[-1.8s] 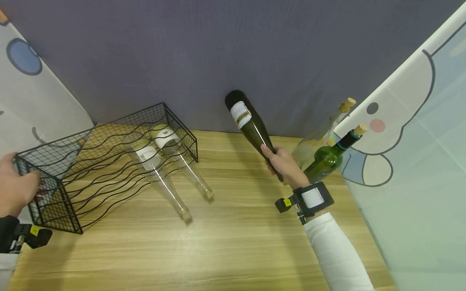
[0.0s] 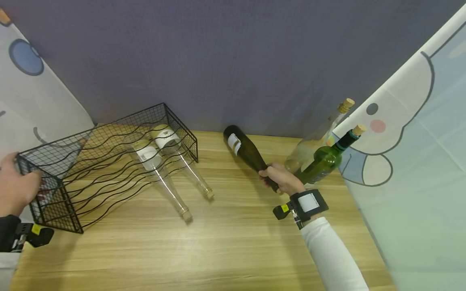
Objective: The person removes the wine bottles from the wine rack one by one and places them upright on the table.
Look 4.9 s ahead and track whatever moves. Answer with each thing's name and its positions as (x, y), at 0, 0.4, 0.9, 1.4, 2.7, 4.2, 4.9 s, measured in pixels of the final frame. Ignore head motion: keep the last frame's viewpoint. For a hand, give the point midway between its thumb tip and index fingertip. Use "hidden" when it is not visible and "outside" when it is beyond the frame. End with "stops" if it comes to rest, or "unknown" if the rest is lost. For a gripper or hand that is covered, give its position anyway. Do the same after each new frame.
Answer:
dark olive wine bottle with white and gold label: (248, 152) (244, 152) (241, 147) (244, 139) (247, 140) (245, 150) (243, 155)
right hand: (259, 176) (257, 171) (259, 162) (272, 141) (266, 132) (249, 151) (250, 148)

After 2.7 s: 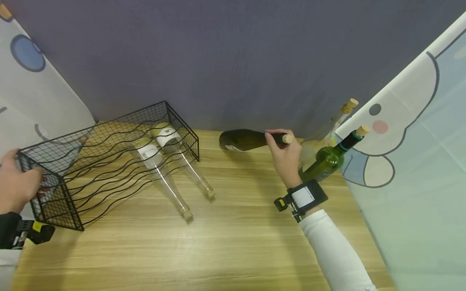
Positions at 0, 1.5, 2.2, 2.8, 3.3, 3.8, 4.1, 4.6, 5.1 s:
dark olive wine bottle with white and gold label: (249, 140) (247, 150) (245, 155) (243, 165) (242, 179) (243, 188) stops
right hand: (268, 132) (251, 151) (252, 148) (249, 150) (245, 157) (240, 165) (237, 171) stops

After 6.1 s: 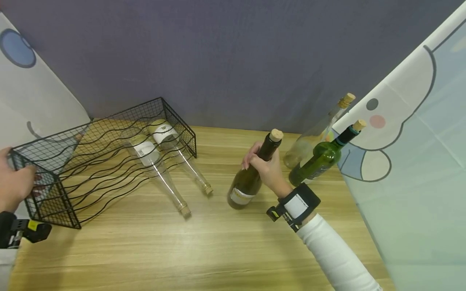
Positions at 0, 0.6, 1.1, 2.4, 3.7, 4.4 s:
dark olive wine bottle with white and gold label: (250, 177) (264, 172) (283, 172) (326, 179) (338, 176) (331, 178)
right hand: (249, 159) (267, 152) (292, 150) (342, 159) (356, 154) (411, 120)

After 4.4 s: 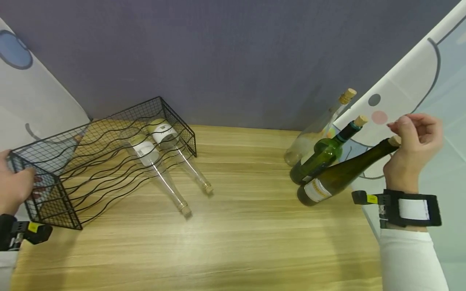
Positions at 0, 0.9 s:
left hand: outside (11, 165)
right hand: (413, 117) (342, 46)

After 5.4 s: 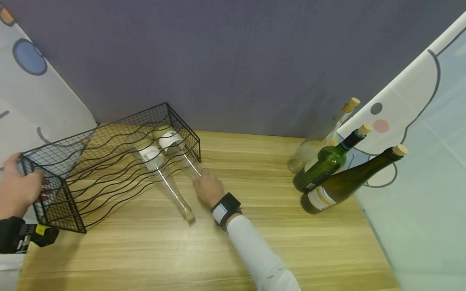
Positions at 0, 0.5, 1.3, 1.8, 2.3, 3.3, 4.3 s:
clear glass bottle with white and gold label: (183, 156) (184, 157) (186, 159) (189, 160) (193, 164) (200, 165) (206, 168)
right hand: (195, 178) (198, 179) (200, 179) (203, 186) (211, 190) (220, 191) (232, 190)

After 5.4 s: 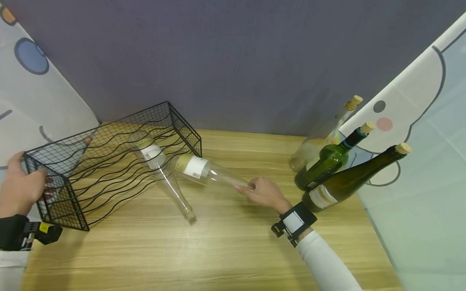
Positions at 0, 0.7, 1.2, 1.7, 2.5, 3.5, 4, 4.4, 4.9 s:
clear glass bottle with white and gold label: (213, 174) (215, 176) (214, 171) (204, 163) (210, 140) (235, 121) (247, 119) (255, 122) (261, 131)
right hand: (245, 195) (251, 197) (254, 194) (249, 187) (249, 171) (266, 156) (271, 154) (276, 155) (278, 161)

